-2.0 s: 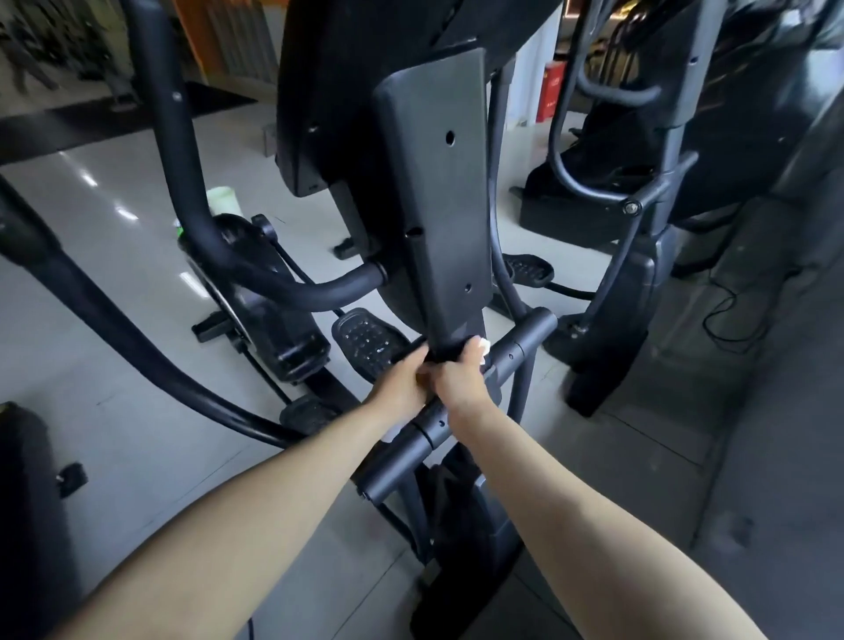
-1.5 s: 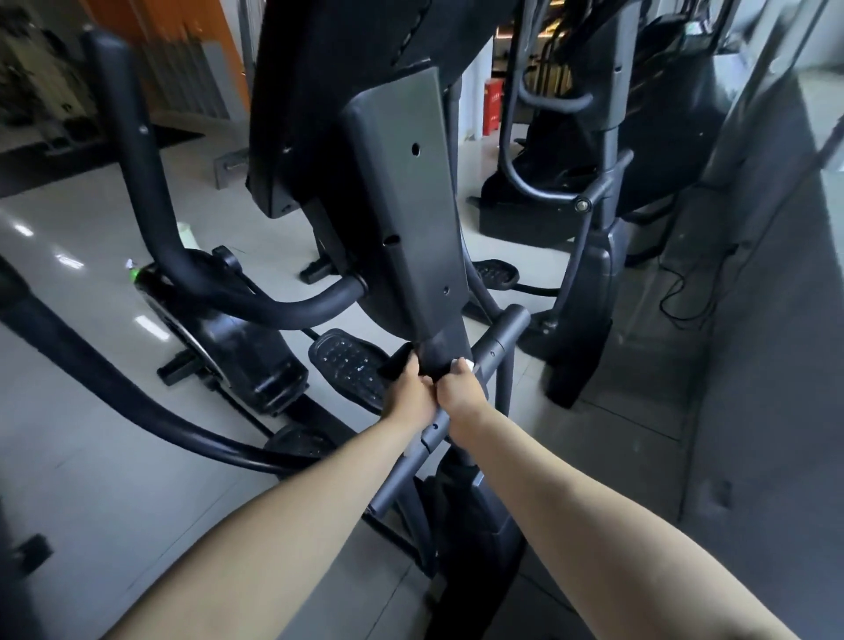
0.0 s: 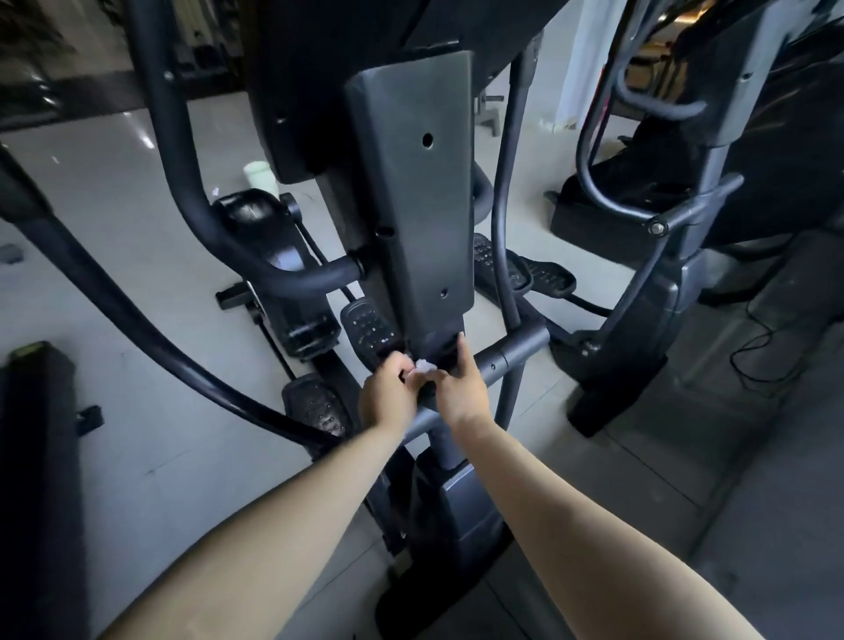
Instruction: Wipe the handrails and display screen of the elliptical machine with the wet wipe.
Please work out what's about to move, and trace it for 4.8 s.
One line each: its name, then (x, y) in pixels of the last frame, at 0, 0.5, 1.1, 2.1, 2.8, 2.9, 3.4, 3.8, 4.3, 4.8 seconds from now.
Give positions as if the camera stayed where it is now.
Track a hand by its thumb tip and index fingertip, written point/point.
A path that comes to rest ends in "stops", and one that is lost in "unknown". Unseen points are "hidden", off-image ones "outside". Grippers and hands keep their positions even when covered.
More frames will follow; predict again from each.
white wet wipe: (423, 367) (426, 344) (434, 341) (464, 344) (471, 361) (468, 365) (423, 384) (430, 388) (445, 380) (461, 382)
crumpled white wet wipe: hidden hidden hidden (421, 442) (412, 446) (413, 446) (392, 458) (387, 468) (384, 477) (381, 478)
left hand: (423, 369)/(410, 384) (431, 337)/(421, 355) (435, 333)/(427, 352) (448, 356)/(420, 353) (439, 361)/(418, 362) (441, 360)/(419, 362) (415, 381)/(417, 353) (408, 402)/(415, 370) (408, 410)/(414, 376) (403, 412)/(412, 381)
right hand: (433, 378)/(450, 335) (455, 379)/(453, 333) (464, 386)/(463, 340) (469, 355)/(464, 342) (477, 363)/(477, 359) (476, 363)/(478, 359) (431, 390)/(420, 384) (443, 388)/(433, 383) (449, 389)/(434, 387) (456, 382)/(457, 384)

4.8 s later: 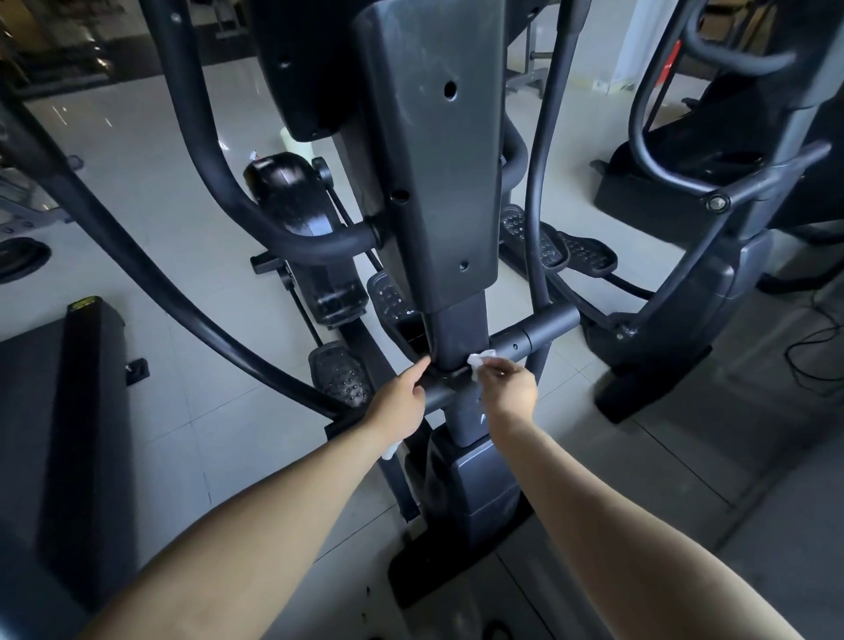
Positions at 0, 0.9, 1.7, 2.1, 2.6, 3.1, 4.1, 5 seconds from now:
white wet wipe: (479, 362) (487, 341) (462, 357) (472, 357) (450, 346) (468, 357) (452, 315) (411, 149)
left hand: (416, 388)/(427, 357) (434, 394)/(428, 358) (421, 397)/(428, 357) (417, 399)/(429, 358) (426, 386)/(428, 347) (422, 377)/(421, 313) (404, 340)/(420, 328) (371, 195)/(338, 103)
right hand: (473, 361)/(474, 363) (484, 337)/(481, 341) (465, 358)/(460, 356) (474, 359)/(469, 363) (445, 353)/(446, 348) (473, 356)/(470, 356) (458, 316)/(454, 319) (416, 156)/(422, 148)

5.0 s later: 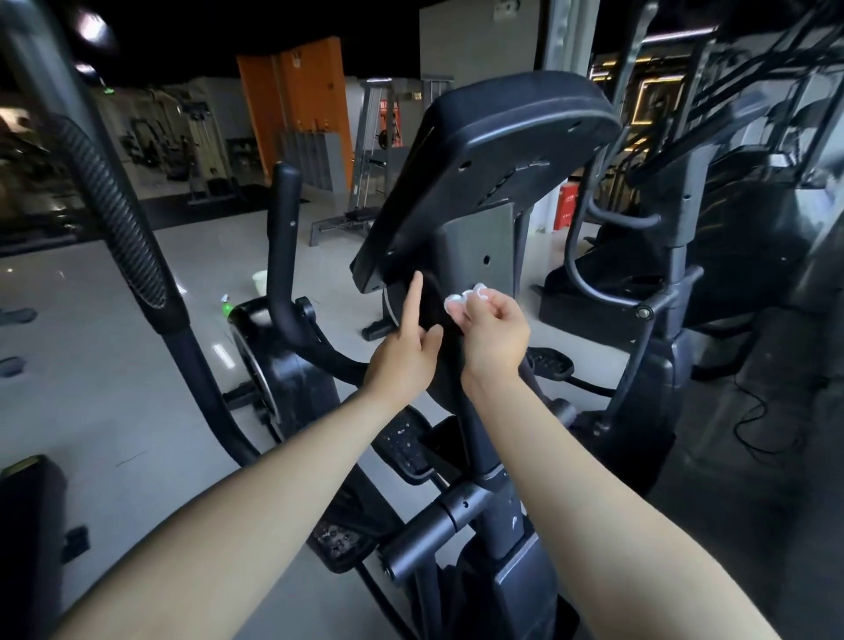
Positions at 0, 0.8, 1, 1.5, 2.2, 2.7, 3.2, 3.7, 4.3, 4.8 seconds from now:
white wet wipe: (466, 297) (470, 372) (488, 444) (516, 531) (502, 461) (481, 460) (477, 450) (471, 464) (484, 453) (482, 452)
crumpled white wet wipe: hidden hidden hidden (462, 611) (471, 539) (415, 550) (420, 523) (428, 516) (419, 518) (429, 521)
left hand: (436, 328)/(415, 272) (456, 398)/(451, 351) (487, 460)/(491, 440) (500, 525)/(498, 537) (485, 454)/(493, 460) (445, 482)/(450, 467) (459, 442)/(468, 451) (435, 429)/(454, 445) (466, 448)/(473, 451) (474, 453)/(471, 451)
right hand: (470, 301)/(472, 296) (475, 381)/(476, 370) (492, 447)/(493, 443) (532, 529)/(534, 526) (519, 457)/(518, 456) (525, 447)/(524, 445) (499, 444)/(500, 440) (488, 469)/(494, 448) (505, 453)/(503, 436) (492, 455)/(498, 453)

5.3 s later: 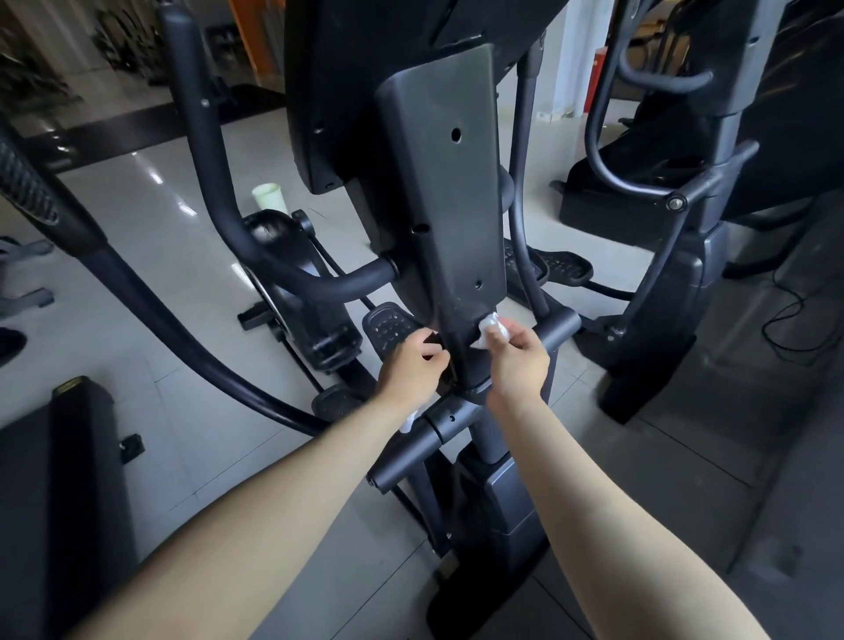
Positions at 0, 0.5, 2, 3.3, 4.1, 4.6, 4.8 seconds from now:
white wet wipe: (491, 329) (451, 351) (443, 329) (453, 381) (452, 398) (454, 380) (454, 377)
crumpled white wet wipe: (407, 424) (423, 428) hidden (404, 433) (416, 478) hidden hidden
left hand: (443, 352)/(439, 332) (442, 355)/(449, 337) (424, 332)/(436, 327) (444, 362)/(446, 353) (452, 403)/(456, 405) (452, 382)/(447, 370) (444, 375)/(447, 374)
right hand: (486, 325)/(488, 326) (456, 357)/(453, 352) (448, 343)/(433, 332) (458, 377)/(451, 369) (456, 402)/(455, 398) (458, 390)/(449, 388) (464, 390)/(448, 379)

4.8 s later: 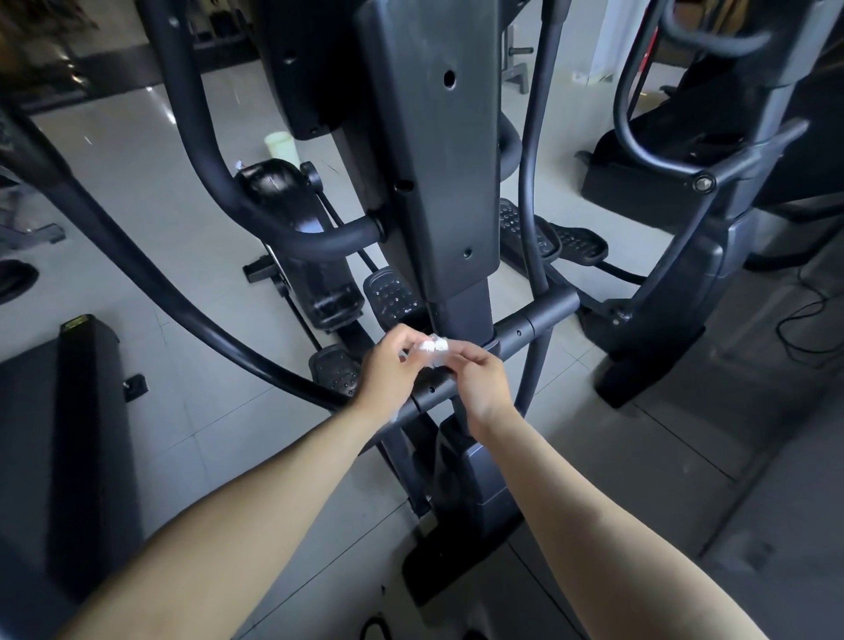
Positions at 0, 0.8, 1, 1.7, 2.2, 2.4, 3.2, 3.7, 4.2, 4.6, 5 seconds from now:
white wet wipe: (435, 348) (438, 345) (433, 342) (467, 377) (476, 355) (457, 374) (493, 364) (450, 370) (431, 378) (430, 407) (466, 423)
left hand: (425, 346)/(428, 344) (436, 348)/(441, 347) (433, 342)/(436, 345) (461, 387)/(458, 379) (445, 376)/(432, 347) (440, 379)/(432, 344) (446, 377)/(433, 346) (431, 383)/(437, 348) (412, 404)/(430, 378) (426, 411)/(430, 392) (453, 418)/(460, 413)
right hand: (444, 362)/(429, 350) (481, 376)/(476, 343) (481, 379)/(474, 344) (480, 386)/(475, 384) (478, 353)/(474, 354) (457, 378)/(450, 379) (496, 377)/(493, 369) (451, 384)/(444, 374) (447, 383)/(430, 388) (437, 411)/(441, 403) (468, 432)/(462, 418)

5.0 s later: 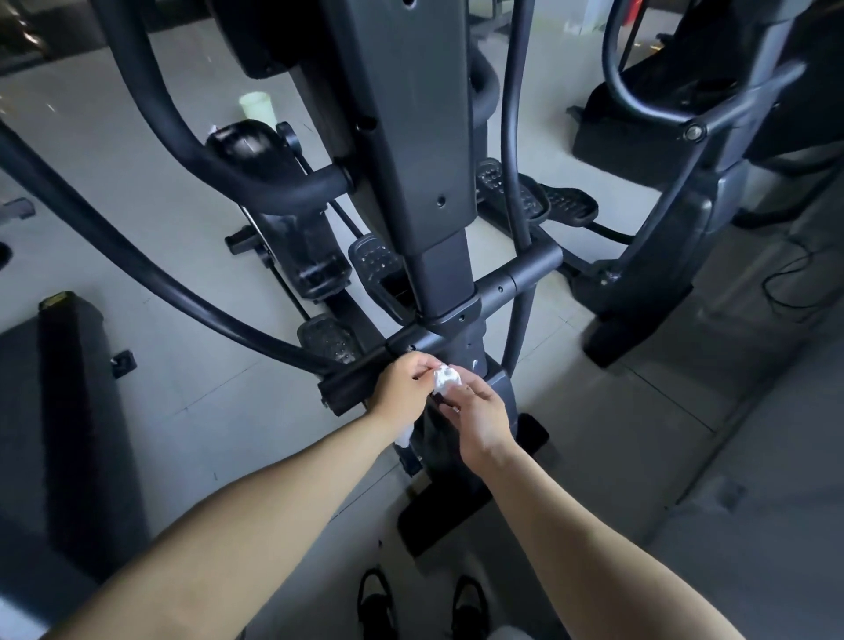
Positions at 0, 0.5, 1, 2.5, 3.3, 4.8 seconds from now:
white wet wipe: (446, 380) (479, 338) (488, 329) (474, 378) (476, 357) (476, 354)
crumpled white wet wipe: (404, 435) (429, 435) (432, 423) (420, 428) (416, 430) (413, 432)
left hand: (433, 376)/(440, 370) (452, 364)/(437, 365) (452, 352)/(446, 355) (457, 367)/(447, 370) (453, 369)/(445, 367) (440, 373)/(439, 363)
right hand: (447, 388)/(441, 374) (480, 338)/(478, 336) (492, 330)/(488, 326) (479, 382)/(479, 375) (472, 364)/(477, 349) (448, 379)/(479, 338)

